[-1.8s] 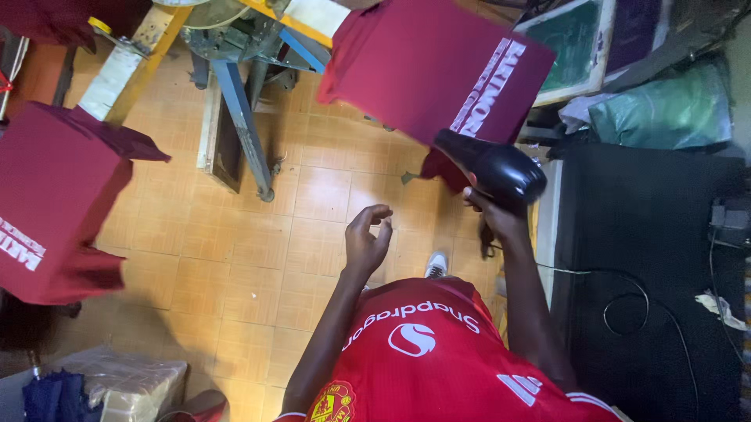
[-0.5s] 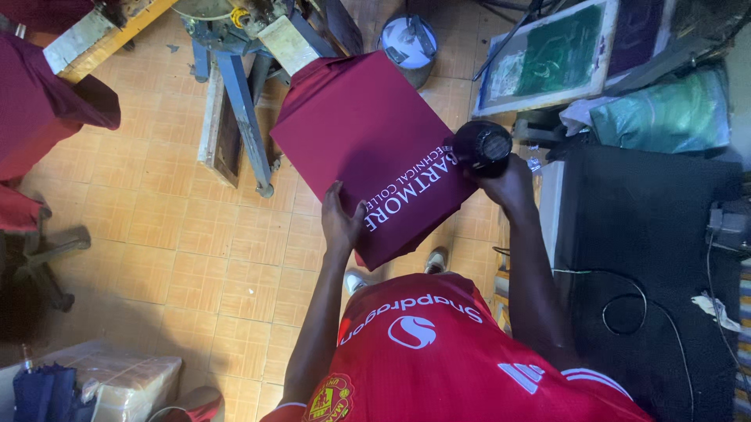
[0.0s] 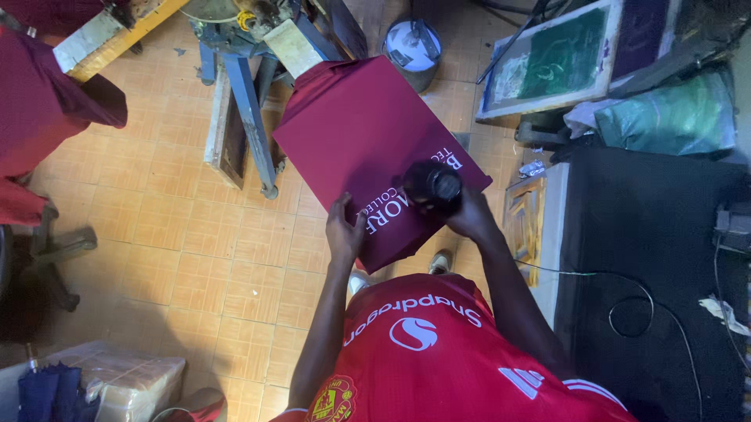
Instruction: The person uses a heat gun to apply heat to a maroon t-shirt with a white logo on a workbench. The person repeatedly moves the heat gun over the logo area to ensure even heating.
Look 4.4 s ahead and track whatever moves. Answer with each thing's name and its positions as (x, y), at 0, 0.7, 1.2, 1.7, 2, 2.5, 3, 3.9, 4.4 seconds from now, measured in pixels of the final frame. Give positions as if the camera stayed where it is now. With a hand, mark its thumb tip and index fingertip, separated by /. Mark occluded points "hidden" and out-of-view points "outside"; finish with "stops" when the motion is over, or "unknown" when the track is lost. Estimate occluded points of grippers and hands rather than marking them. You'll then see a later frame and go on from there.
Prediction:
black hair dryer (heat gun): (434, 188) (489, 162) (450, 188) (459, 191) (429, 205) (393, 226) (404, 226) (481, 153) (436, 196)
left hand: (362, 214)/(351, 196) (349, 220)/(341, 207) (351, 221)/(342, 206) (348, 221)/(338, 206) (349, 221)/(339, 207) (343, 224)/(336, 214) (344, 233)/(332, 221) (342, 231)/(339, 245) (340, 225)/(336, 218)
right hand: (426, 207)/(442, 186) (478, 190)/(501, 184) (442, 212)/(459, 197) (452, 215)/(469, 204) (425, 232)/(440, 214) (405, 246)/(405, 228) (408, 252)/(418, 231) (471, 175)/(490, 175) (434, 221)/(445, 210)

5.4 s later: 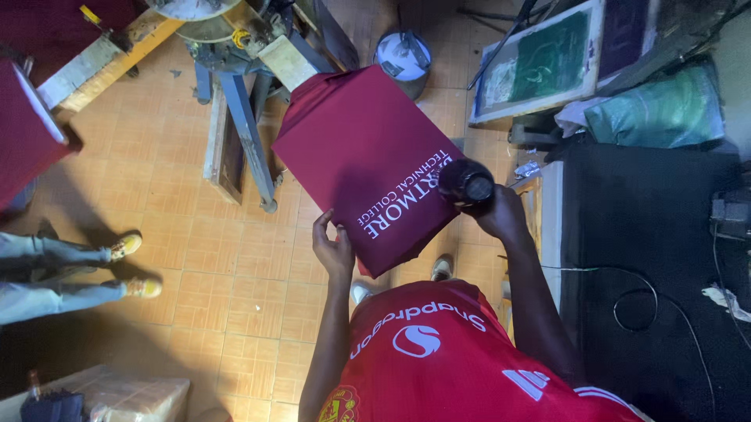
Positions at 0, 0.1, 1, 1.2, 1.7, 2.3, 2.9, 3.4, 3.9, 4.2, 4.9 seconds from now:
black hair dryer (heat gun): (466, 184) (473, 179) (426, 184) (396, 203) (415, 187) (449, 195) (391, 235) (453, 193) (454, 201) (393, 232) (424, 206)
maroon t-shirt with white logo on a platen: (371, 166) (371, 166) (371, 166) (371, 166) (365, 174) (359, 178) (352, 181) stops
left hand: (339, 228)/(332, 212) (339, 226)/(332, 210) (339, 227)/(332, 211) (335, 226)/(326, 211) (331, 230)/(324, 216) (333, 229)/(328, 216) (328, 244)/(320, 230) (329, 249)/(317, 234) (318, 250)/(306, 237) (320, 253)/(309, 240) (317, 261)/(308, 247)
right hand: (461, 209)/(477, 201) (465, 204)/(480, 199) (423, 205)/(430, 189) (398, 230)/(403, 208) (413, 213)/(427, 199) (450, 219)/(463, 210) (403, 254)/(404, 240) (449, 217)/(465, 209) (455, 225)/(457, 210) (402, 259)/(407, 237) (430, 229)/(440, 218)

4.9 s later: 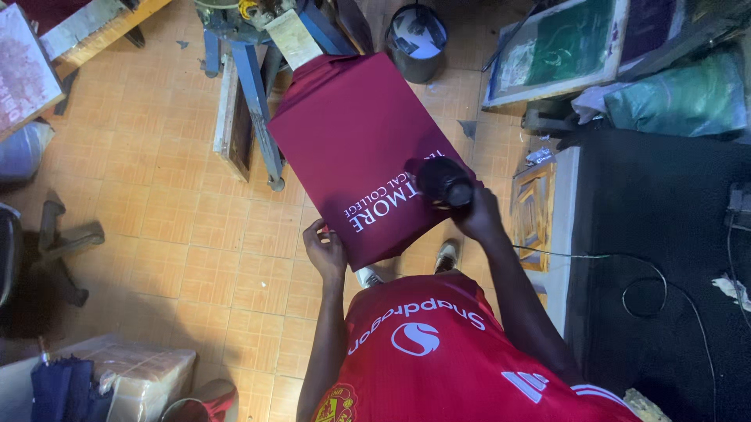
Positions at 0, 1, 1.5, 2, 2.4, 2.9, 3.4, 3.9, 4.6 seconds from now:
black hair dryer (heat gun): (444, 182) (403, 203) (482, 168) (446, 203) (382, 218) (405, 220) (432, 215) (438, 211) (486, 175)
maroon t-shirt with white logo on a platen: (366, 157) (366, 157) (366, 157) (366, 157) (366, 157) (361, 156) (280, 192) (179, 16) (179, 16)
left hand: (331, 234)/(323, 220) (337, 231)/(329, 218) (334, 233)/(325, 220) (337, 237)/(327, 223) (327, 227)/(321, 216) (367, 225)/(367, 213) (409, 235)/(399, 206) (432, 234)/(435, 186) (479, 196)/(490, 150)
right hand: (448, 205)/(459, 195) (416, 224)/(421, 216) (471, 194)/(487, 183) (444, 226)/(455, 211) (389, 242)/(395, 228) (414, 238)/(419, 233) (419, 231)/(425, 222) (436, 216)/(441, 213) (490, 178)/(489, 185)

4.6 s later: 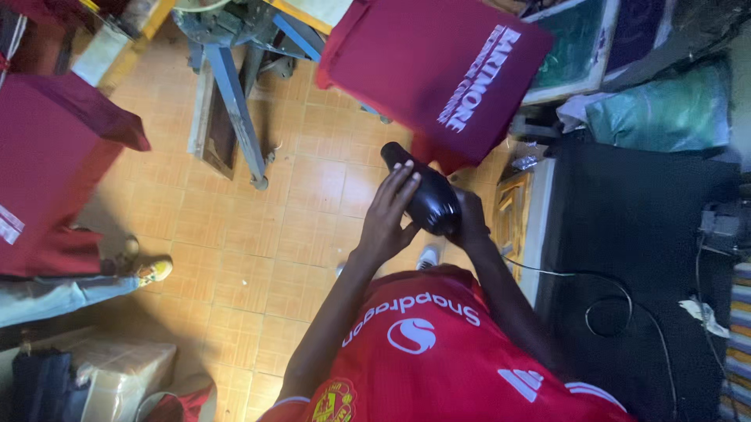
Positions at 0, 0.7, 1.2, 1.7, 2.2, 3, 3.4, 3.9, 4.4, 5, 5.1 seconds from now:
black hair dryer (heat gun): (427, 196) (442, 140) (430, 140) (449, 117) (388, 158) (428, 139) (431, 139) (396, 172) (409, 179) (459, 131) (460, 137)
left hand: (420, 216)/(421, 174) (401, 178)/(393, 141) (400, 166)/(402, 124) (418, 136)/(422, 101) (355, 178)/(362, 150) (393, 157)/(403, 124) (395, 155)/(405, 123) (360, 183)/(371, 160) (368, 184)/(381, 166) (422, 148)/(434, 114) (421, 149)/(433, 118)
right hand: (435, 198)/(435, 204) (432, 165)/(449, 143) (416, 165)/(442, 146) (450, 141)/(465, 128) (382, 191)/(400, 168) (419, 163)/(442, 151) (426, 165)/(442, 151) (396, 198)/(413, 185) (400, 199)/(424, 194) (453, 155)/(469, 146) (449, 162)/(468, 150)

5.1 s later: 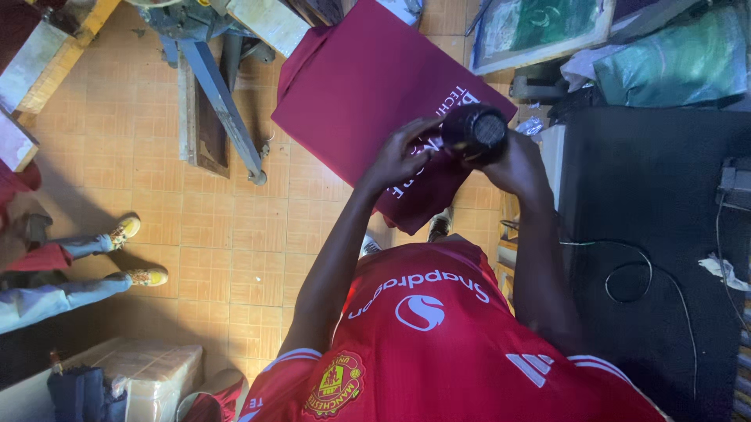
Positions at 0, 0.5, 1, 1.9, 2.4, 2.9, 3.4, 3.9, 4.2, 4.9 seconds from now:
black hair dryer (heat gun): (474, 134) (488, 102) (471, 144) (474, 125) (417, 184) (442, 165) (430, 197) (452, 150) (489, 129) (489, 118)
maroon t-shirt with white logo on a platen: (386, 105) (386, 105) (386, 105) (386, 105) (369, 127) (364, 130) (367, 131) (370, 129) stops
left hand: (434, 151)/(445, 117) (449, 127)/(460, 90) (427, 162)/(437, 135) (381, 177)/(376, 150) (331, 190)/(331, 166) (332, 194)/(327, 179) (337, 188)/(334, 177) (350, 186)/(347, 171) (366, 179)/(359, 158) (365, 184)/(357, 165)
right hand: (465, 161)/(482, 144) (488, 124)/(498, 115) (461, 171)/(481, 151) (467, 151)/(483, 136) (428, 203)/(431, 195) (450, 193)/(456, 179) (439, 221)/(445, 201) (456, 179)/(469, 165) (478, 157)/(501, 140) (486, 143)/(504, 125)

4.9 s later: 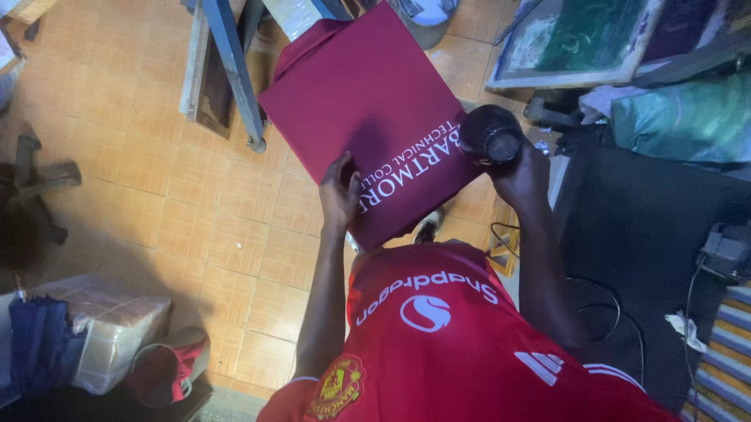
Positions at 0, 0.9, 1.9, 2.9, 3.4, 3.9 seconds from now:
black hair dryer (heat gun): (489, 137) (368, 216) (445, 152) (436, 190) (470, 167) (402, 209)
left hand: (356, 176)/(351, 155) (313, 186)/(321, 176) (338, 179)/(344, 170) (335, 173)/(336, 166) (342, 176)/(342, 176) (336, 179)/(338, 177)
right hand: (481, 161)/(503, 146) (376, 237)/(380, 218) (451, 172)/(462, 161) (429, 216)/(446, 200) (456, 190)/(478, 172) (404, 230)/(409, 207)

